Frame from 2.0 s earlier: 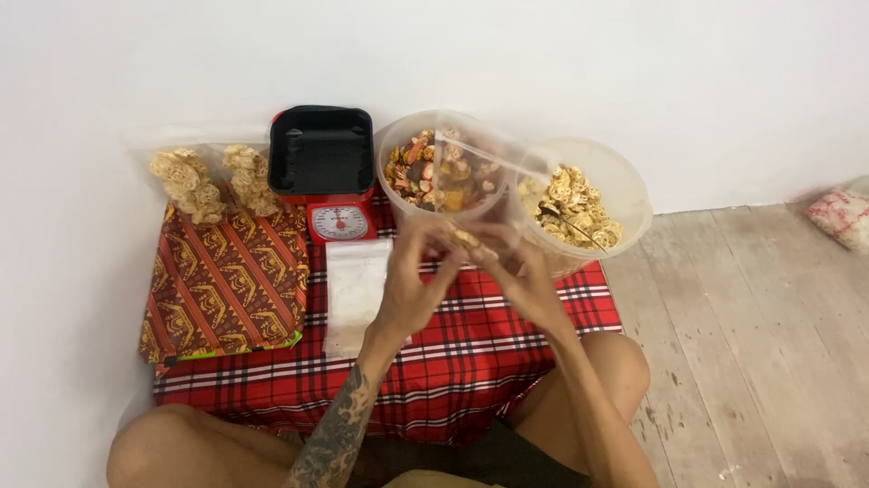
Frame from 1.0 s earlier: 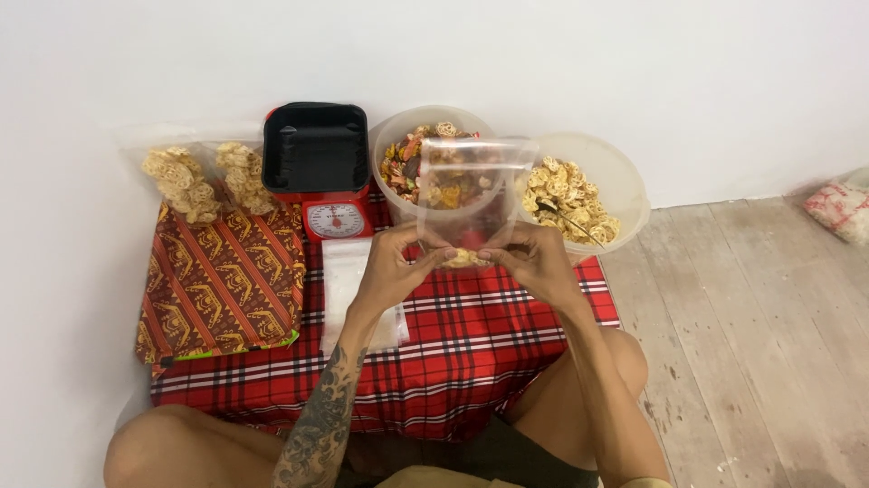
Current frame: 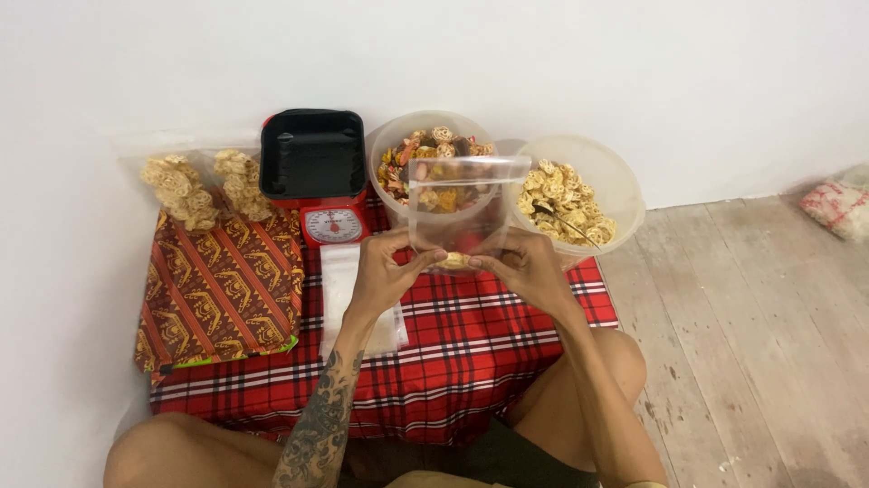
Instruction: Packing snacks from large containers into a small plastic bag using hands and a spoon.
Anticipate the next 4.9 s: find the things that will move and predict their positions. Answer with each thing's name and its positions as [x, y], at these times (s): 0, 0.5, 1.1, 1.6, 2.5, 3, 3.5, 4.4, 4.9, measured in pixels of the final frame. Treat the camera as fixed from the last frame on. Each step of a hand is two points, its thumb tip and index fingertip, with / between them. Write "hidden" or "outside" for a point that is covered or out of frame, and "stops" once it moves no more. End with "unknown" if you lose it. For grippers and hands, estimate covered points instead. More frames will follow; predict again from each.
clear zip plastic bag: [463, 213] [438, 221] [441, 230] [462, 251] [464, 257] [474, 254] stops
metal spoon: [562, 221] [562, 221] [562, 221] [562, 221] [562, 221] hidden hidden [574, 203] [576, 195]
left hand: [440, 251]/[442, 249] [503, 249]/[397, 170] [489, 254]/[416, 180] [487, 294]/[459, 199] [501, 290]/[459, 208] [482, 300]/[463, 210] [473, 309]/[443, 220] [506, 280]/[473, 206] [499, 282]/[471, 211]
right hand: [472, 263]/[472, 258] [449, 281]/[459, 276] [472, 295]/[466, 272] [491, 238]/[479, 240] [491, 242]/[484, 242] [521, 236]/[512, 230] [528, 235]/[512, 220] [578, 205]/[579, 205] [604, 183]/[594, 188]

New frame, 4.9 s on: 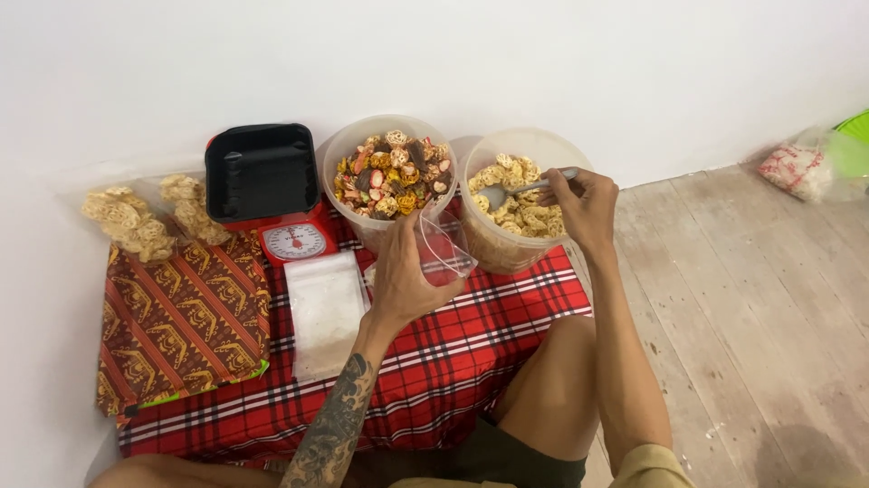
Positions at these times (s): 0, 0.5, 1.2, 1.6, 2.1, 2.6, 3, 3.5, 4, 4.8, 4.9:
metal spoon: [524, 187] [542, 190] [474, 234] [515, 194] [548, 195] [530, 186] [530, 190] [517, 191] [543, 190] [545, 179] [555, 175]
right hand: [554, 173]/[545, 179] [573, 171]/[565, 176] [470, 227]/[463, 233] [562, 172]/[550, 178] [574, 180]/[566, 187] [555, 173]/[547, 179] [564, 177]/[552, 183] [541, 176]/[531, 183] [583, 173]/[571, 180] [587, 162]/[571, 170] [591, 157]/[580, 163]

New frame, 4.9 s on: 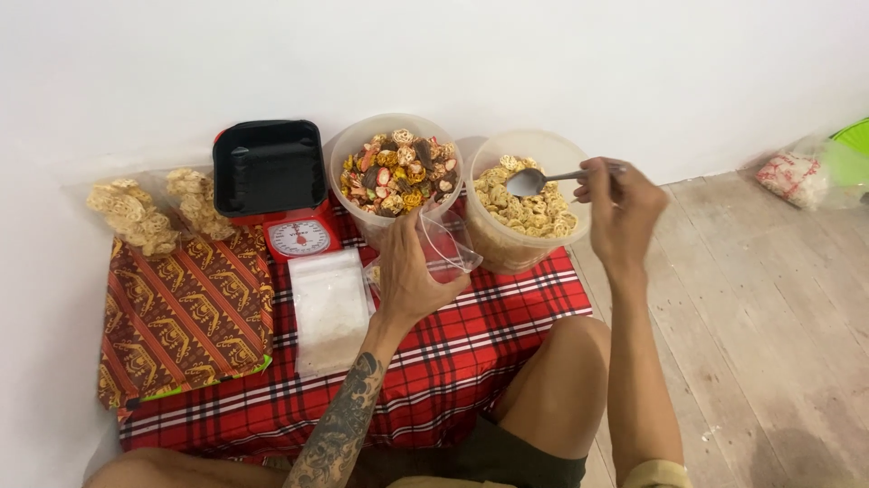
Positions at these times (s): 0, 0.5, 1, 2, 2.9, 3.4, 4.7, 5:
metal spoon: [561, 176] [540, 197] [539, 194] [550, 196] [478, 237] [529, 192] [480, 229] [515, 196]
right hand: [595, 160]/[585, 165] [563, 181]/[557, 187] [572, 176]/[558, 184] [588, 181]/[574, 186] [487, 222]/[478, 226] [556, 180]/[547, 187] [493, 216]/[488, 223] [556, 175]/[541, 188]

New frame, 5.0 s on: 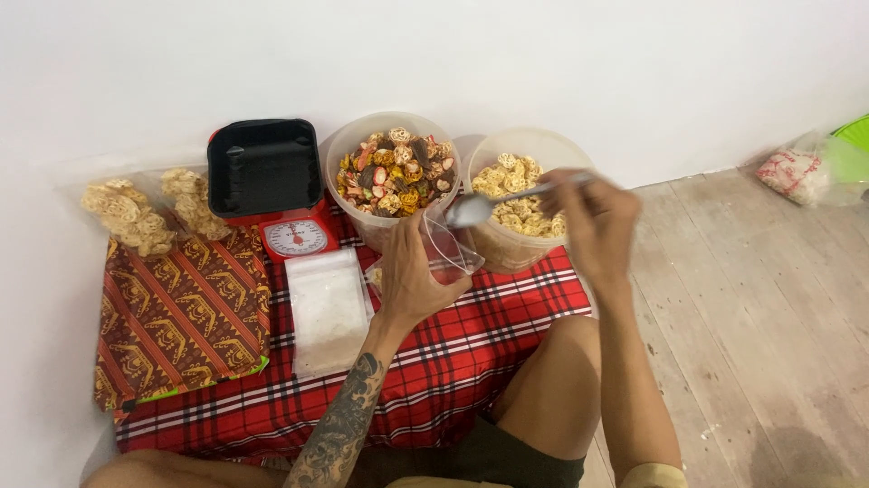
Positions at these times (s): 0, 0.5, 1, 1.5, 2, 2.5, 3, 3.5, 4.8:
metal spoon: [516, 195] [525, 191] [546, 190] [533, 198] [529, 190] [539, 175] [534, 194] [540, 189] [493, 217]
right hand: [557, 174]/[542, 187] [550, 180]/[541, 187] [580, 174]/[569, 182] [573, 176]/[559, 184] [572, 172]/[555, 181] [558, 169]/[550, 169] [559, 179]/[551, 185] [575, 173]/[560, 181] [524, 194]/[513, 201]

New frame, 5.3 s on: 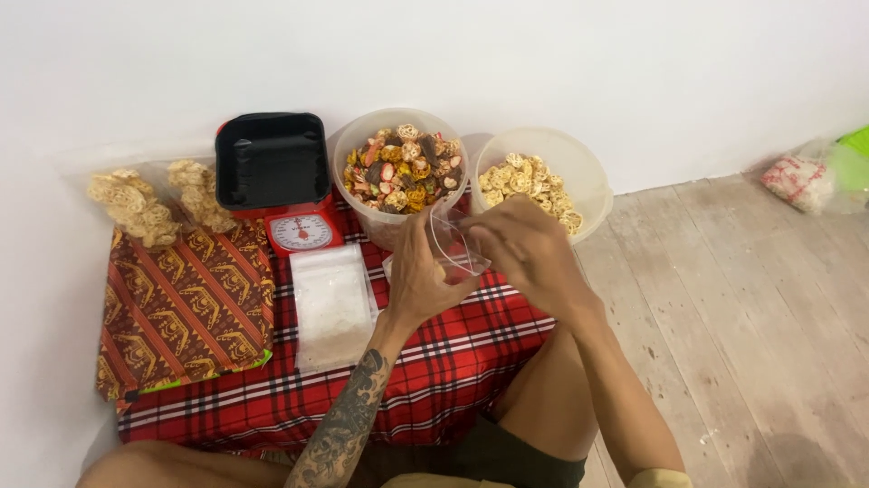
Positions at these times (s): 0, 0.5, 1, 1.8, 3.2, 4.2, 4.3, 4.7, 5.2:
clear zip plastic bag: [447, 245] [444, 247] [443, 248] [437, 247] [414, 253] [411, 235] [414, 226] [415, 226] [404, 212]
metal spoon: [464, 233] [455, 248] [495, 221] [541, 190] [520, 216] stops
left hand: [485, 271]/[442, 206] [478, 267]/[437, 206] [487, 266]/[442, 202] [469, 265]/[426, 204] [410, 258]/[406, 244] [405, 246]/[394, 221] [417, 262]/[404, 233] [415, 260]/[405, 240] [430, 252]/[410, 231]
right hand: [476, 233]/[471, 235] [466, 241]/[458, 242] [460, 249]/[448, 248] [548, 185]/[545, 185] [422, 270]/[426, 244] [419, 274]/[429, 250] [419, 269]/[429, 247] [420, 268]/[432, 246] [402, 298]/[420, 210]

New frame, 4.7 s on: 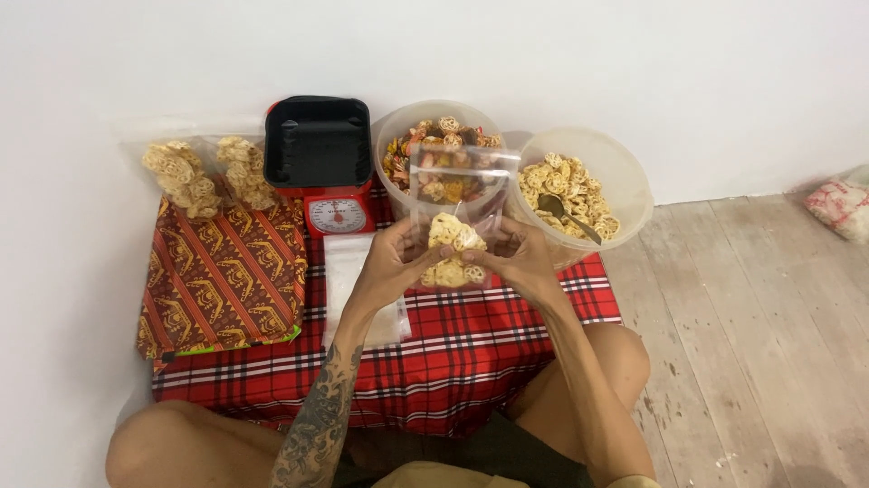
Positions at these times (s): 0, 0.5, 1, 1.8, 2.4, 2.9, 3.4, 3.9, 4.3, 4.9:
clear zip plastic bag: [458, 220] [448, 205] [455, 237] [455, 245] [456, 254] [463, 234] [468, 232] [467, 234] [463, 240] [462, 244]
right hand: [459, 261]/[472, 241] [437, 289]/[464, 204] [466, 271]/[465, 226] [470, 249]/[468, 242] [471, 251]/[474, 242] [461, 265]/[464, 226] [465, 274]/[465, 234] [475, 235]/[477, 230] [473, 251]/[475, 244] [470, 247]/[475, 245]

